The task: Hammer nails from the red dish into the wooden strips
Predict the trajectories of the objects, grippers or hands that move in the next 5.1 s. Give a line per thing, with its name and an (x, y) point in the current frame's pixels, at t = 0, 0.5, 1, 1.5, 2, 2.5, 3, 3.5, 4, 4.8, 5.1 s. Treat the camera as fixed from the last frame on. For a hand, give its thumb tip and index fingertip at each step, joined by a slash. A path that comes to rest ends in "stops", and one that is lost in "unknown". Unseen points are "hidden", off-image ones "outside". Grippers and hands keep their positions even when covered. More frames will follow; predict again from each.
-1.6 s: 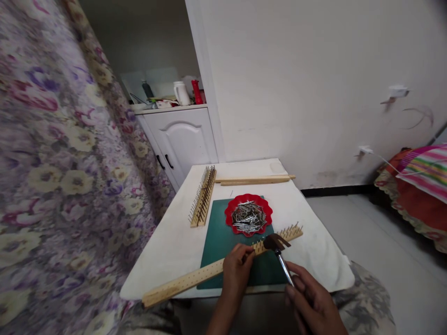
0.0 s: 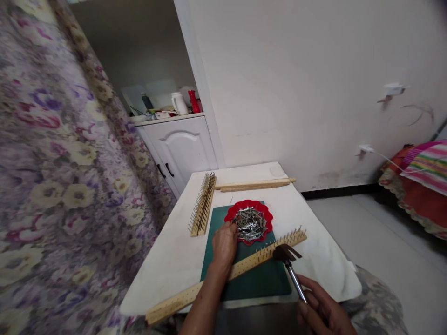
claw hammer: (293, 275) (288, 271) (290, 270) (289, 274) (289, 276) (287, 276) (266, 275) (265, 275) (289, 277) hidden hidden
steel nail: hidden (241, 249) (278, 297) (275, 294) (253, 253) (255, 252) hidden hidden hidden hidden hidden
left hand: (236, 232)/(238, 236) (239, 253)/(241, 259) (271, 299)/(271, 303) (264, 289)/(265, 287) (250, 255)/(254, 257) (252, 255)/(256, 257) (251, 257)/(255, 261) (251, 258)/(255, 262) (246, 253)/(250, 253) (243, 225)/(244, 227) (243, 228)/(245, 230)
right hand: (301, 298)/(293, 277) (288, 293)/(287, 270) (288, 289)/(286, 267) (288, 293)/(288, 272) (288, 297)/(287, 275) (286, 296)/(286, 275) (266, 293)/(262, 272) (267, 295)/(262, 274) (292, 299)/(289, 277) unknown

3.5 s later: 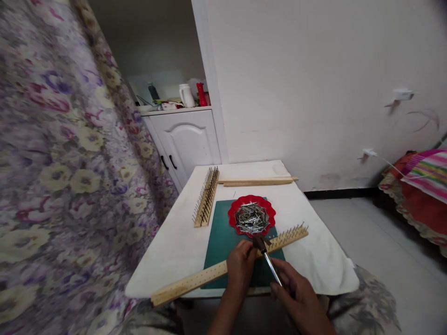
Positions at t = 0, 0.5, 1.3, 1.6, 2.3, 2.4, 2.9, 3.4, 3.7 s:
claw hammer: (270, 264) (293, 267) hidden hidden (289, 272) (290, 271) (292, 271) (274, 270) (272, 269)
left hand: (254, 249)/(258, 254) (250, 245)/(253, 244) (247, 219)/(247, 221) (246, 221)/(248, 223) (251, 247)/(251, 251) (252, 250)/(253, 254) (255, 252)/(259, 256) (256, 255)/(260, 258) (255, 254)/(258, 260)
right hand: (271, 282)/(267, 263) (295, 287)/(292, 267) unknown

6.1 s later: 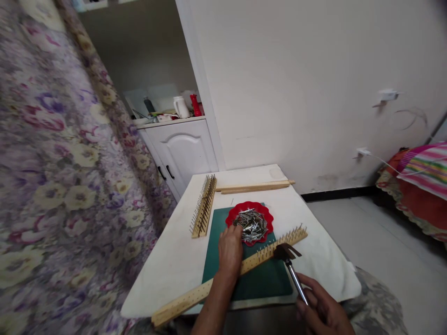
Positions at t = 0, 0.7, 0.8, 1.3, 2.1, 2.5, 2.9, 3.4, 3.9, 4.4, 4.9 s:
claw hammer: hidden (289, 277) (294, 277) (295, 280) (296, 279) (284, 279) (266, 276) (266, 276) (284, 282) (289, 280) (289, 278)
steel nail: hidden hidden (281, 305) (262, 283) (254, 253) (255, 253) hidden hidden hidden hidden hidden
left hand: (239, 234)/(243, 236) (276, 311)/(278, 318) (283, 314)/(278, 309) (261, 283)/(260, 287) (251, 257)/(255, 260) (251, 258)/(255, 260) (251, 260)/(254, 265) (250, 261)/(253, 265) (243, 251)/(248, 251) (244, 238)/(247, 238) (246, 233)/(249, 235)

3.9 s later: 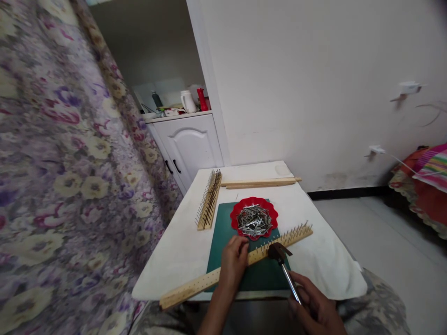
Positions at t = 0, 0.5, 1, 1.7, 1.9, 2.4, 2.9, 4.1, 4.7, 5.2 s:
claw hammer: (287, 275) (293, 273) (293, 272) (288, 275) (289, 275) (291, 274) (280, 274) (270, 273) (288, 272) (292, 270)
left hand: (247, 244)/(251, 244) (248, 231)/(251, 232) (250, 227)/(253, 229) (253, 252)/(253, 253) (254, 254)/(255, 258) (257, 254)/(259, 258) (259, 254)/(261, 258) (256, 257)/(258, 265) (251, 234)/(252, 236) (254, 231)/(254, 231)
right hand: (293, 296)/(284, 274) (300, 295)/(289, 273) (299, 293)/(289, 272) (290, 296)/(287, 275) (290, 298)/(287, 276) (293, 296)/(289, 275) (285, 294)/(279, 274) (275, 297)/(267, 273) (294, 294)/(286, 272) (297, 290)/(289, 269)

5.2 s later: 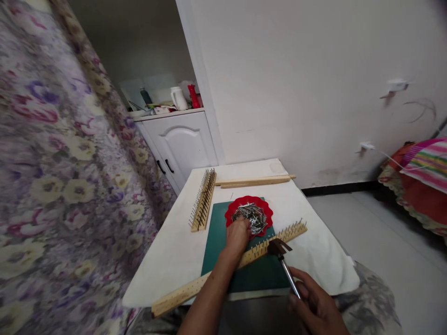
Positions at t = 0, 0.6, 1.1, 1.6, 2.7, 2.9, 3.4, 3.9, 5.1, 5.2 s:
claw hammer: (287, 270) (283, 273) (284, 266) (285, 271) (279, 272) (266, 269) (260, 268) (259, 268) (274, 260) (274, 258)
steel nail: hidden (246, 229) (271, 283) (279, 299) (250, 249) (249, 249) hidden hidden hidden hidden
left hand: (248, 230)/(249, 230) (245, 232)/(247, 230) (265, 276)/(260, 275) (276, 300)/(281, 304) (247, 252)/(250, 254) (246, 252)/(250, 255) (246, 255)/(248, 261) (246, 256)/(248, 262) (245, 232)/(245, 233) (243, 232)/(243, 232)
right hand: (292, 291)/(284, 269) (286, 294)/(281, 272) (282, 286)/(281, 264) (284, 292)/(283, 267) (280, 293)/(277, 270) (269, 290)/(264, 269) (261, 286)/(255, 266) (261, 287)/(255, 268) (276, 275)/(272, 258) (274, 274)/(272, 258)

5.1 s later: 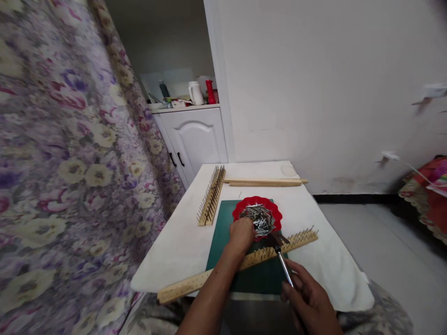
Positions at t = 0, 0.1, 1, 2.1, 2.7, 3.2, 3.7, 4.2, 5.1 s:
claw hammer: (284, 264) (283, 263) (280, 246) (283, 264) (279, 271) (270, 276) (269, 276) (287, 269) (289, 265)
steel nail: hidden hidden (266, 261) (256, 255) (258, 254) hidden hidden hidden hidden
left hand: (252, 232)/(252, 232) (250, 231)/(251, 231) (260, 265)/(260, 266) (255, 257)/(257, 262) (255, 258)/(258, 262) (254, 259)/(257, 265) (253, 259)/(256, 266) (250, 241)/(252, 243) (249, 230)/(250, 231)
right hand: (285, 280)/(281, 262) (284, 278)/(281, 262) (273, 253)/(276, 238) (279, 275)/(279, 257) (280, 291)/(275, 270) (274, 301)/(267, 276) (273, 302)/(266, 278) (289, 288)/(284, 269) (292, 285)/(287, 266)

